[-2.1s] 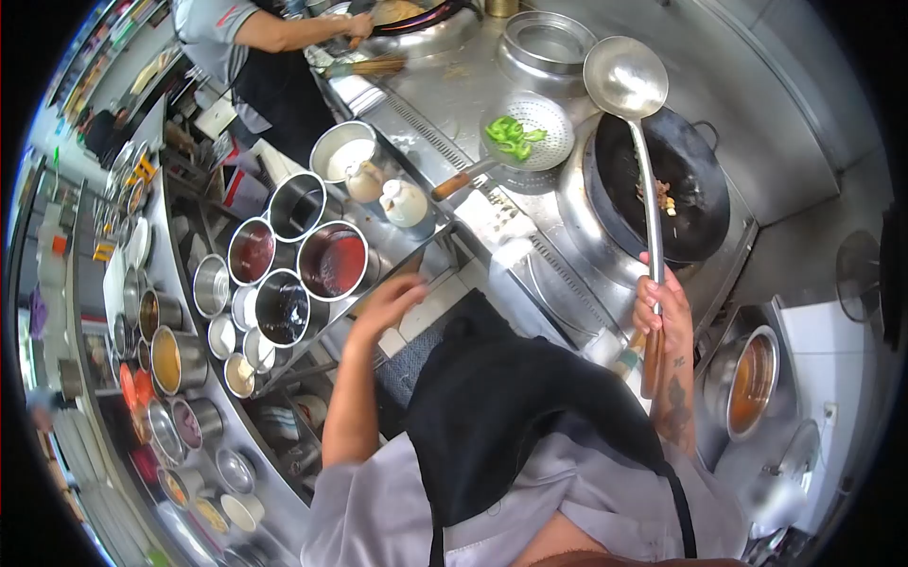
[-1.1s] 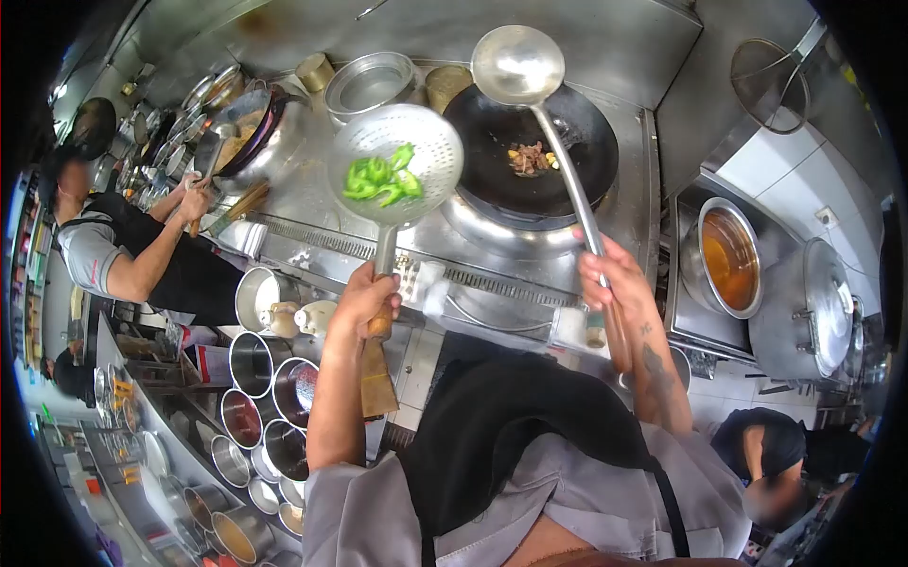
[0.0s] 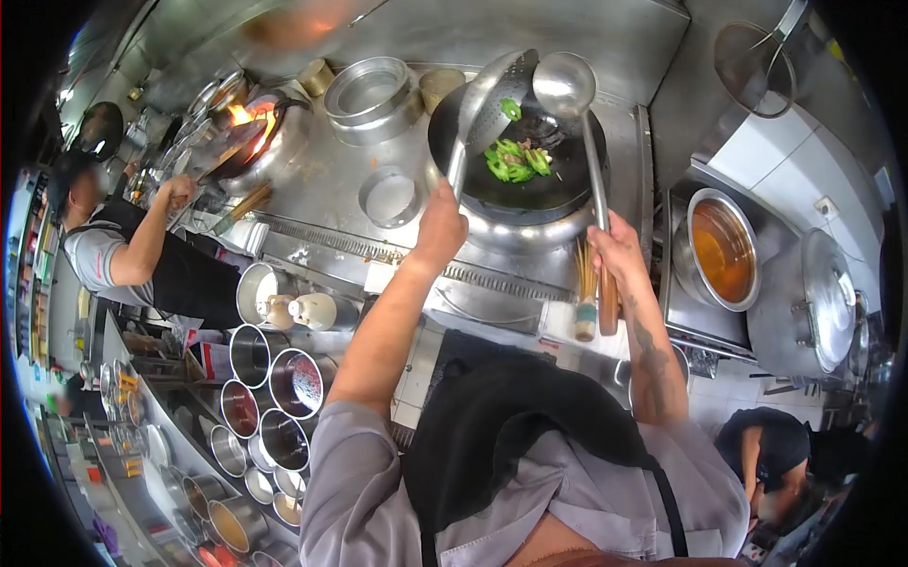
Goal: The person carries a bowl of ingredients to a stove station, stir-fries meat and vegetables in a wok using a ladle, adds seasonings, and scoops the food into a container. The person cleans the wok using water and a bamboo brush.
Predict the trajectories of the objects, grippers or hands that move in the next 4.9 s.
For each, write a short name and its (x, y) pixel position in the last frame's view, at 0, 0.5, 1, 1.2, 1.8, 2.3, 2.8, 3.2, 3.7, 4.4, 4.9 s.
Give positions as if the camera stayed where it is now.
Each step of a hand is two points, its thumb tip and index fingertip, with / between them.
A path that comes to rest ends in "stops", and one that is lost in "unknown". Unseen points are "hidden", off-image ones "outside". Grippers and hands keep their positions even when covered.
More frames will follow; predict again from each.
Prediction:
long steel ladle: (594, 173) (602, 176) (337, 262) (303, 348) (324, 379) (305, 342) (545, 195) (569, 189) (690, 261) (650, 422) (653, 425)
perforated skimmer with wooden handle: (492, 99) (384, 146) (380, 199) (381, 187) stops
left hand: (454, 215)/(441, 184) (396, 225)/(393, 222) (386, 275)/(391, 275) (387, 348)/(394, 342) (397, 458)/(402, 464) (406, 439)/(409, 444) (420, 366)/(422, 360) (480, 284)/(484, 265) (521, 222)/(515, 222) (560, 259)/(564, 242) (495, 377)/(497, 367)
right hand: (593, 230)/(592, 226) (596, 267)/(604, 240) (410, 335)/(402, 305) (358, 379)/(349, 357) (368, 394)/(358, 381) (369, 352)/(355, 357) (563, 244)/(559, 239) (571, 234)/(569, 226) (647, 337)/(665, 323) (627, 439)/(629, 441) (640, 438)/(637, 439)

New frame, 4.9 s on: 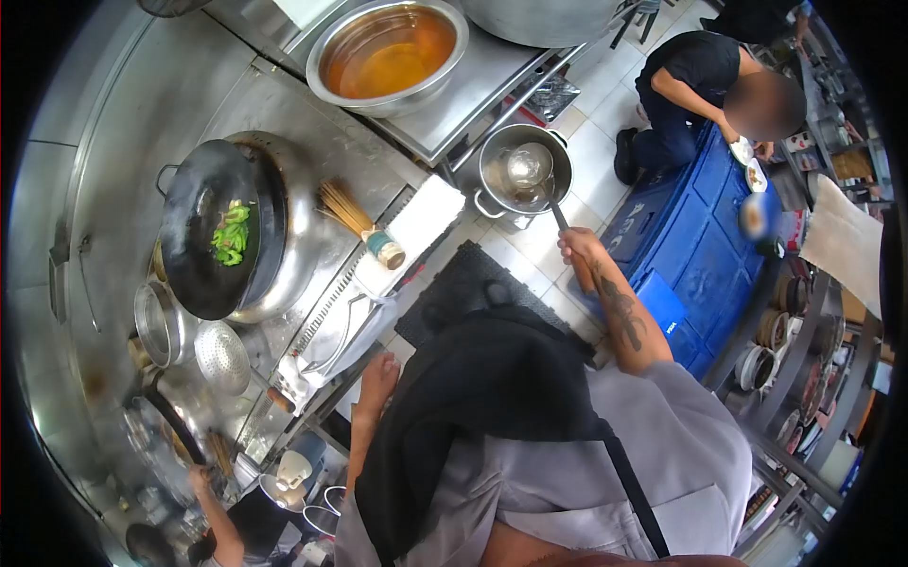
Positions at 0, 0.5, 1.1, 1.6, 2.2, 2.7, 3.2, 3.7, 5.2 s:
long steel ladle: (556, 213) (573, 223) (414, 277) (227, 268) (262, 229) (235, 218) (189, 324) (198, 403) (263, 507)
black wok: (216, 230) (216, 230) (216, 230) (210, 243) (204, 246) (208, 267) stops
small metal seasoning spoon: (454, 547) (454, 547) (454, 547) (454, 547) (454, 547) (454, 547) (454, 547) (438, 557) outside
left hand: (396, 364)/(391, 355) (381, 356)/(382, 353) (264, 317)/(245, 306) (238, 294)/(241, 297) (245, 285)/(246, 284) (312, 404)/(318, 407) (464, 552)/(473, 548) (439, 564)/(439, 565) outside
right hand: (561, 236)/(561, 239) (590, 270)/(584, 265) (503, 344)/(474, 330) (262, 285)/(265, 285) (316, 255)/(302, 236) (296, 229)/(287, 214) (245, 326)/(239, 316) (253, 399)/(245, 392) (311, 497)/(304, 491)

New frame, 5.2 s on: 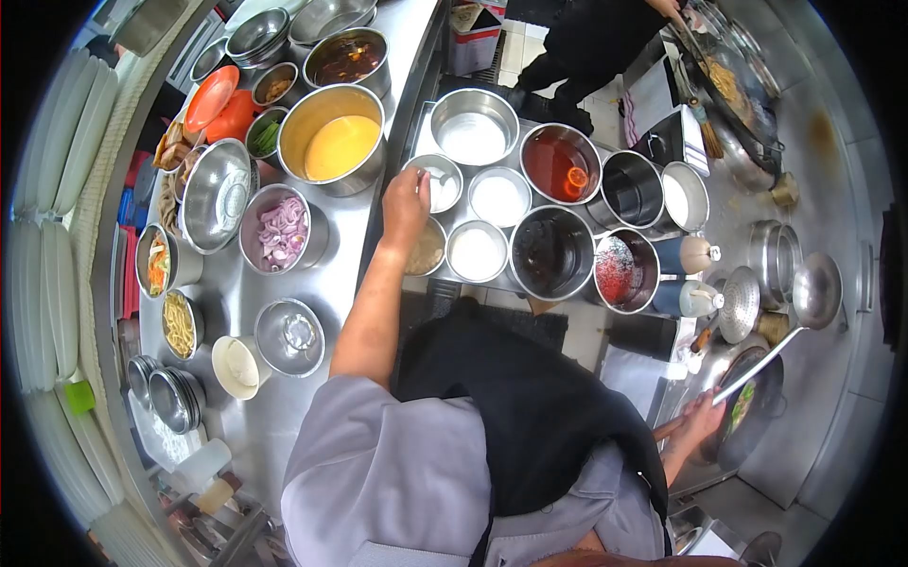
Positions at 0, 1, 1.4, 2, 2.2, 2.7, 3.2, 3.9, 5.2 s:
long steel ladle: (759, 364) (667, 269) (570, 270) (587, 265) (595, 267) (590, 267) (584, 266) (582, 271) (613, 305)
small metal seasoning spoon: (434, 176) (401, 187) (384, 220) (416, 248) (412, 243) (414, 247) (415, 251) (408, 246) (473, 258)
left hand: (427, 176)/(422, 178) (367, 185)/(369, 189) (358, 225)/(359, 227) (403, 245)/(399, 248) (400, 243)/(395, 248) unknown
right hand: (711, 390)/(715, 388) (658, 368)/(656, 340) (597, 353)/(582, 332) (612, 363)/(601, 333) (617, 364)/(606, 333) (615, 363)/(604, 333) (611, 364)/(600, 333) (609, 370)/(598, 339) (629, 380)/(619, 354)

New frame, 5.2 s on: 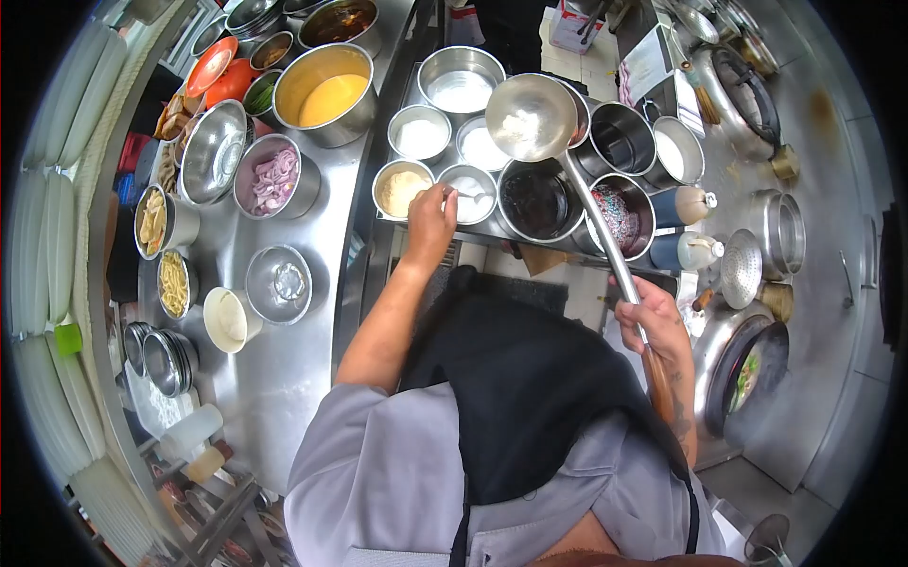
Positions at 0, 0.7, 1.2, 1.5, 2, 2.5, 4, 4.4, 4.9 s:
long steel ladle: (600, 227) (608, 229) (595, 261) (609, 269) (602, 274) (604, 274) (606, 288) (623, 304) (744, 369)
small metal seasoning spoon: (458, 194) (446, 199) (413, 163) (445, 204) stops
left hand: (454, 195)/(451, 195) (414, 194)/(416, 196) (405, 165)/(404, 169) (432, 198)/(427, 202) (421, 209)/(421, 218) (404, 208)/(409, 220) (393, 212)/(398, 222) (427, 204)/(430, 215) (632, 241)/(627, 245)
right hand: (624, 308)/(611, 282) (635, 317)/(620, 291) (624, 335)/(612, 315) (628, 345)/(620, 320) (620, 339)/(614, 309) (620, 339)/(613, 314) (628, 356)/(618, 338) (643, 362)/(629, 346) (729, 437)/(725, 416)

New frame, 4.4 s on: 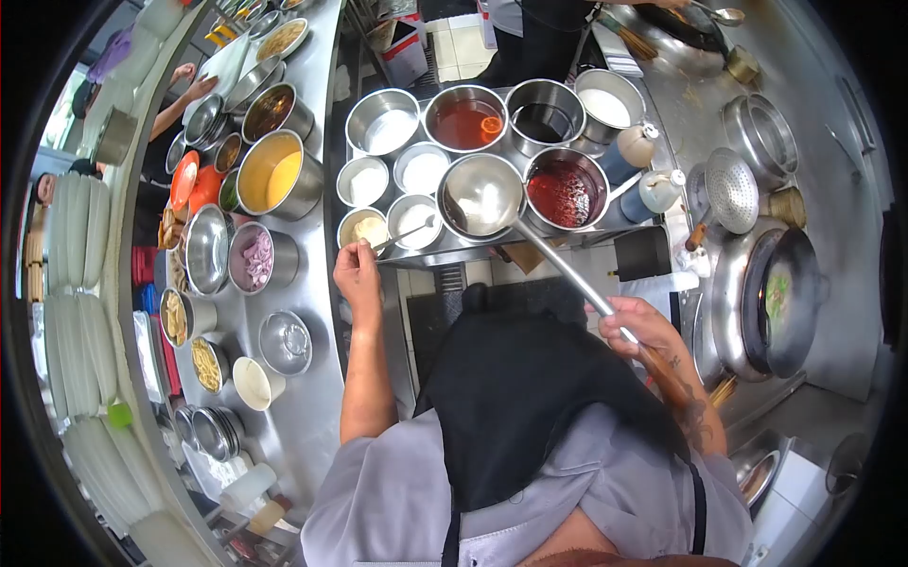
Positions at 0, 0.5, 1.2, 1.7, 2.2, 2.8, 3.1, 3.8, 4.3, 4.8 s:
long steel ladle: (567, 271) (741, 294) (797, 361) (790, 363) (794, 372) (794, 363) (794, 367) (802, 364) (806, 368) (704, 198)
left hand: (362, 242)/(370, 250) (541, 207)/(539, 212) unknown
right hand: (608, 322)/(590, 310) (750, 375)/(737, 353) (786, 368)/(782, 370) (778, 376)/(773, 380) (779, 394)/(782, 394) (790, 376)/(787, 375) (782, 383)/(780, 384) (784, 398)/(791, 390) (780, 398)/(787, 386) (718, 259)/(706, 235)

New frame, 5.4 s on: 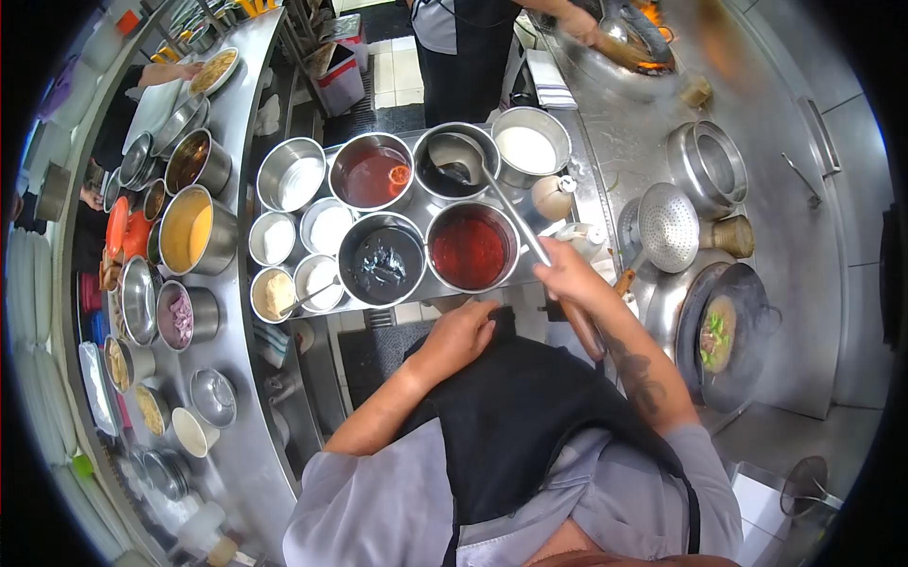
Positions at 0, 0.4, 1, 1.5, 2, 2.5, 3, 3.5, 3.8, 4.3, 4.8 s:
long steel ladle: (522, 227) (536, 216) (555, 217) (574, 233) (736, 348) (733, 406) (736, 417) (736, 414) (743, 406) (735, 391) (735, 394)
sauce jug with pale top: (589, 242) (589, 242) (589, 242) (589, 242) (579, 247) (632, 236) (733, 295) (750, 305) (706, 264) (582, 246) (575, 244)
left hand: (492, 325)/(497, 300) (499, 315)/(504, 291) (510, 315)/(513, 294) (547, 317)/(537, 271) (593, 274)/(577, 233) (636, 266)/(635, 224) (722, 312)/(754, 291) (731, 327)/(751, 296) (706, 302)/(713, 261) (598, 270)/(585, 235) (566, 219)/(524, 189)
right hand: (536, 270)/(531, 251) (558, 271)/(545, 245) (574, 277)/(564, 246) (593, 286)/(579, 265) (722, 391)/(721, 369) (712, 425)/(722, 419) (714, 442)/(721, 425) (713, 435)/(725, 425) (714, 436)/(729, 425) (710, 421)/(725, 410) (713, 422)/(732, 414)

